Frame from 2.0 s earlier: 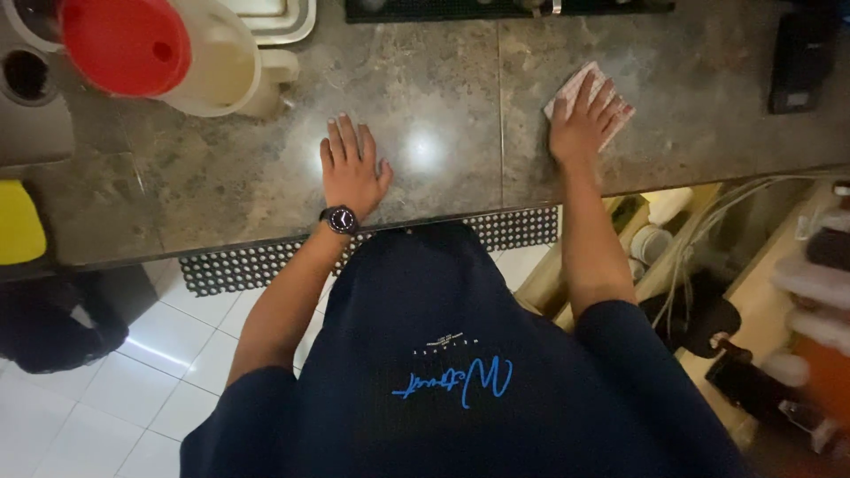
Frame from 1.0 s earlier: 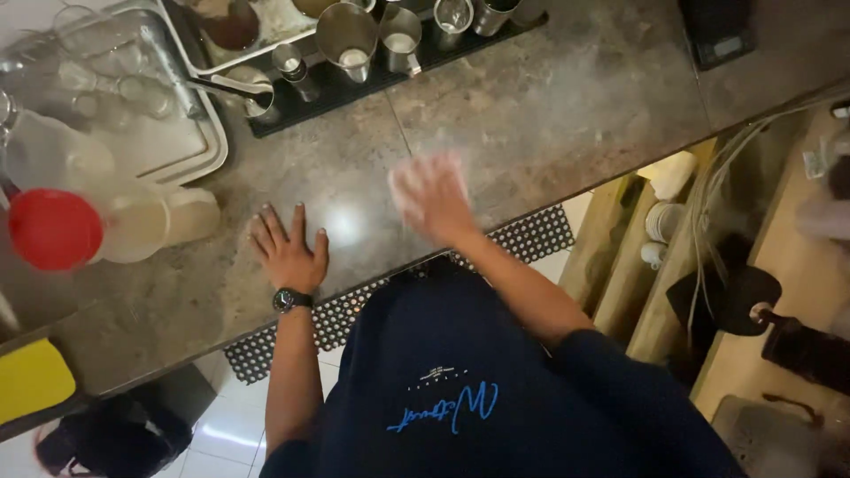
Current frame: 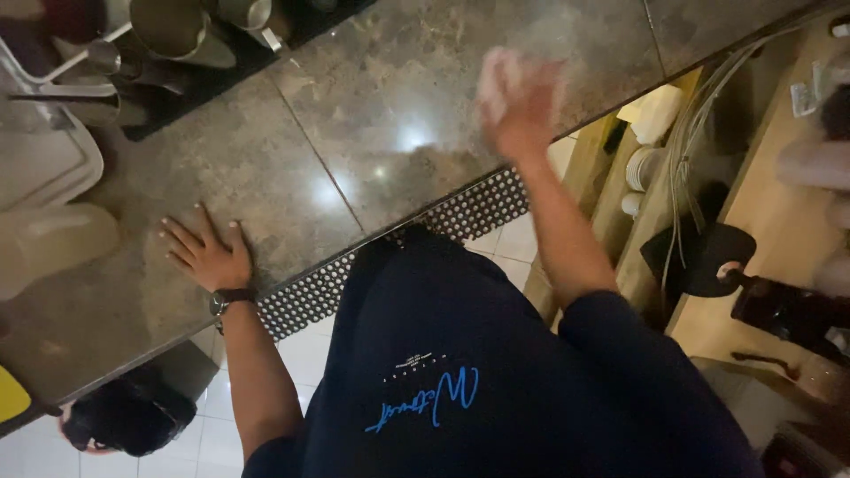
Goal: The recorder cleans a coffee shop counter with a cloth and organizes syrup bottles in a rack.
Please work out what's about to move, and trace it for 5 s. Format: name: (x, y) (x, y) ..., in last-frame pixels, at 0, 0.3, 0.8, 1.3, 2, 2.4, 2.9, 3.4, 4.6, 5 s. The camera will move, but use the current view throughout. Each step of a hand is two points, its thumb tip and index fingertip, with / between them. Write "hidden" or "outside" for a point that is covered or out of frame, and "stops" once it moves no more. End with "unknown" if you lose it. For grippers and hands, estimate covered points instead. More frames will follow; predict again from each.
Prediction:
red and white checkered cloth: (521, 90) (500, 30) (544, 61) (456, 161) (443, 133) (407, 86) (515, 41) (439, 110) (379, 149) (305, 159)
left hand: (235, 223)/(196, 205) (243, 224)/(205, 209) (245, 229)/(210, 212) (246, 223)/(209, 205) (243, 225)/(206, 213) (244, 226)/(207, 213) (272, 217)/(231, 201) (268, 217)/(229, 200) (254, 225)/(226, 203) (251, 235)/(223, 216)
right hand: (477, 107)/(498, 61) (467, 47)/(481, 0) (497, 76)/(518, 34) (441, 191)/(431, 158) (433, 166)/(421, 131) (380, 116)/(383, 79) (464, 47)/(492, 1) (415, 139)/(401, 106) (363, 177)/(343, 150) (292, 183)/(266, 156)

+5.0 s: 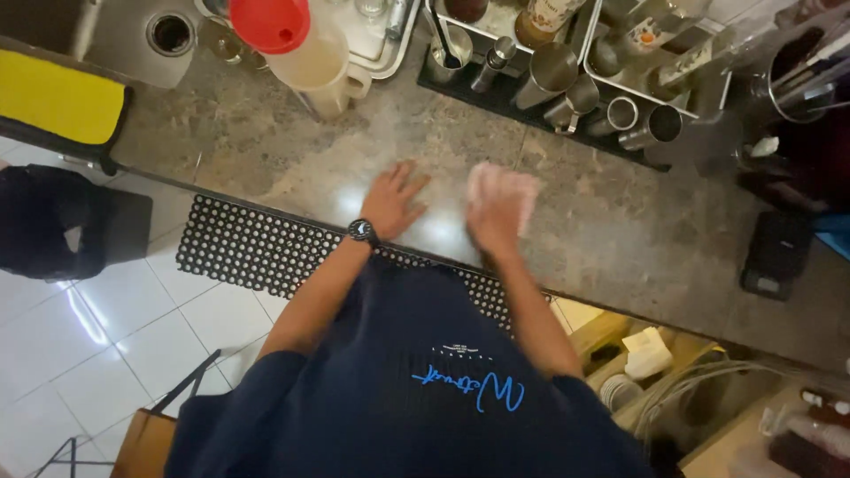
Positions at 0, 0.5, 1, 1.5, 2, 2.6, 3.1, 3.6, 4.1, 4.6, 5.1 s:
red and white checkered cloth: (502, 199) (564, 224) (557, 238) (481, 193) (448, 189) (443, 184) (499, 165) (406, 119) (458, 131) (441, 206) (369, 152)
left hand: (427, 205)/(430, 178) (394, 198)/(392, 165) (395, 198)/(391, 167) (390, 191)/(389, 168) (390, 187)/(393, 168) (391, 188)/(387, 164) (388, 188)/(378, 162) (379, 179)/(374, 162) (381, 182)/(372, 163) (385, 187)/(375, 168) (387, 188)/(377, 166)
right hand: (472, 202)/(483, 174) (535, 204)/(562, 194) (537, 218)/(560, 202) (454, 199)/(459, 173) (422, 197)/(432, 166) (418, 195)/(423, 166) (470, 158)/(489, 137) (375, 127)/(382, 102) (422, 133)/(441, 107) (412, 214)/(424, 185) (406, 163)/(414, 139)

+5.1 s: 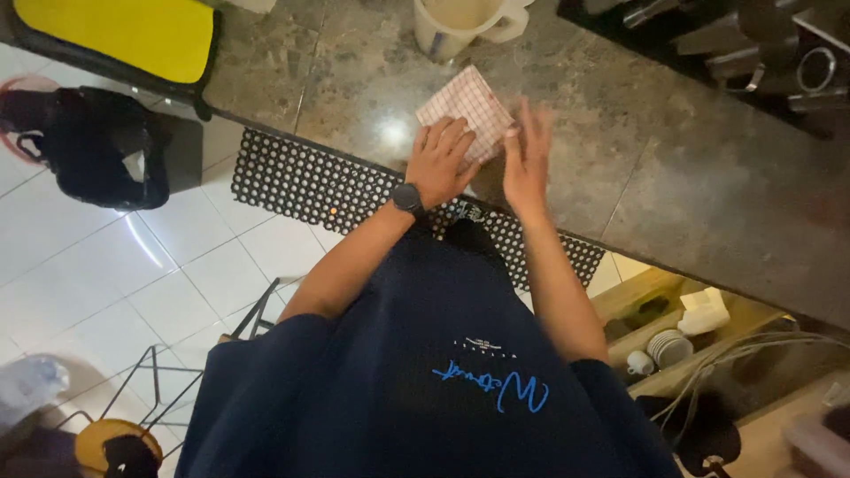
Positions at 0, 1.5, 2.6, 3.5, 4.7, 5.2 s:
red and white checkered cloth: (466, 113) (419, 71) (386, 75) (459, 125) (734, 247) (734, 247)
left hand: (482, 157)/(475, 131) (441, 99)/(421, 45) (390, 83)/(351, 47) (430, 125)/(404, 95) (547, 221)/(557, 189) (547, 224)/(557, 192)
right hand: (511, 130)/(523, 99) (522, 166)/(562, 140) (528, 167)/(562, 141) (548, 214)/(566, 192) (658, 134)/(683, 123) (673, 141)/(676, 138)

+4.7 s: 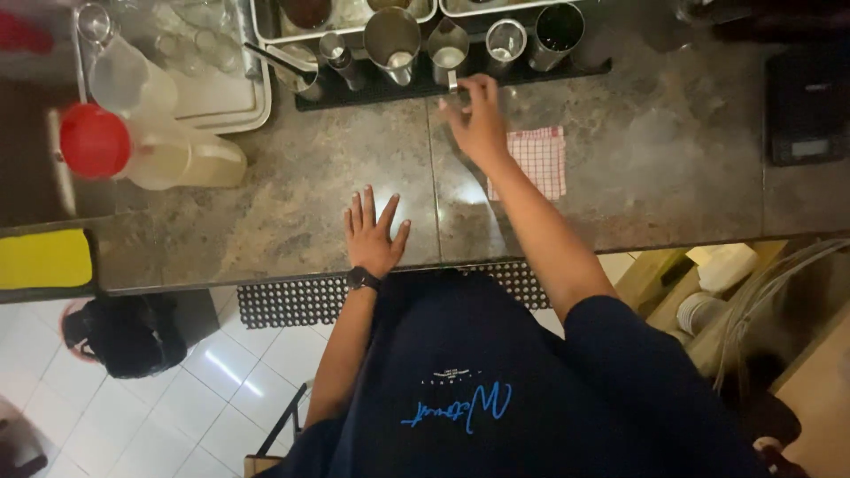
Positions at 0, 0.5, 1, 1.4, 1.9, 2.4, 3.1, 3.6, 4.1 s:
left hand: (409, 224)/(398, 194) (410, 226)/(400, 196) (410, 226)/(398, 196) (403, 149)/(393, 105) (398, 70)/outside (340, 72)/(335, 13) (315, 54)/(287, 20) (337, 83)/(287, 58) (337, 90)/(284, 59)
right hand: (444, 105)/(461, 84) (455, 104)/(459, 100) (446, 97)/(449, 96) (477, 147)/(496, 118) (500, 176)/(515, 144) (499, 176)/(513, 145) (500, 177)/(514, 148) stops

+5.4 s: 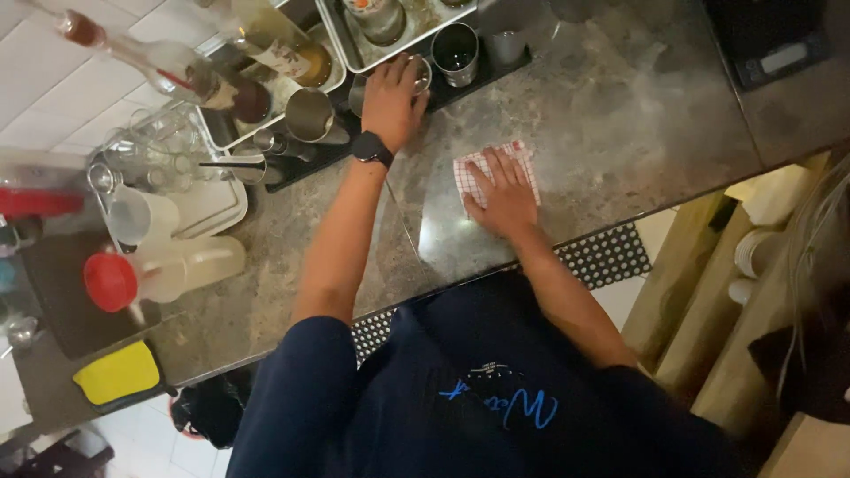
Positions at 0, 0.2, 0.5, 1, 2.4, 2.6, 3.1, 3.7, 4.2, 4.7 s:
red and white checkered cloth: (497, 179) (497, 179) (497, 179) (497, 179) (502, 175) (517, 193) (563, 168) (630, 166) outside outside
left hand: (425, 94)/(416, 55) (439, 89)/(418, 36) (461, 76)/(451, 11) (508, 59)/outside (453, 228)/(438, 195) (453, 229)/(437, 195) (454, 231)/(439, 200) (556, 180)/(545, 152) (563, 163)/(554, 138) (568, 158)/(558, 132)
right hand: (466, 194)/(471, 159) (466, 194)/(471, 159) (467, 194)/(472, 158) (466, 194)/(471, 159) (468, 190)/(472, 158) (479, 210)/(486, 175) (534, 179)/(543, 156) (622, 184)/(618, 155) outside outside

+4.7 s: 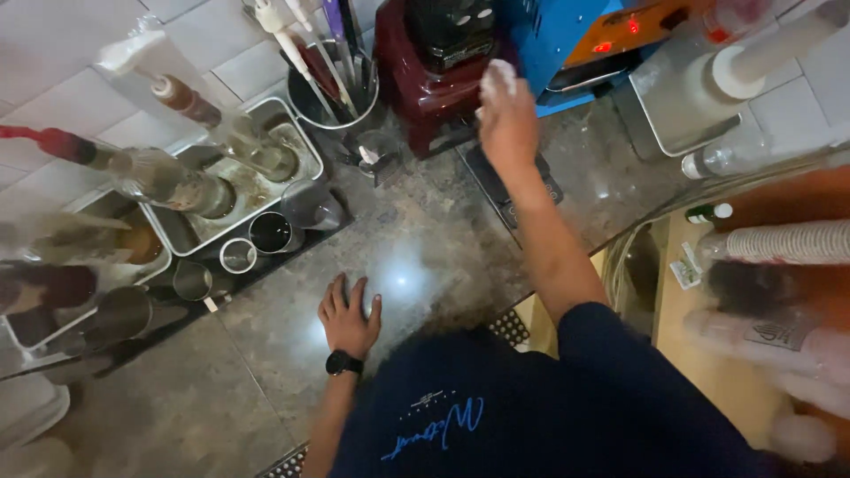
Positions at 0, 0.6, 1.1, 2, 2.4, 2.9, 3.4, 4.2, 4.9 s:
red and white checkered cloth: (498, 86) (419, 101) (454, 67) (484, 0) outside outside outside outside (460, 55)
left hand: (378, 298)/(363, 279) (377, 295)/(360, 275) (371, 297)/(355, 276) (368, 295)/(352, 275) (368, 296)/(352, 276) (367, 297)/(351, 277) (367, 297)/(352, 276) (362, 284)/(347, 272) (370, 284)/(349, 263)
right hand: (483, 100)/(485, 70) (408, 115)/(399, 89) (446, 80)/(451, 46) outside outside outside outside outside (433, 62)/(422, 27)

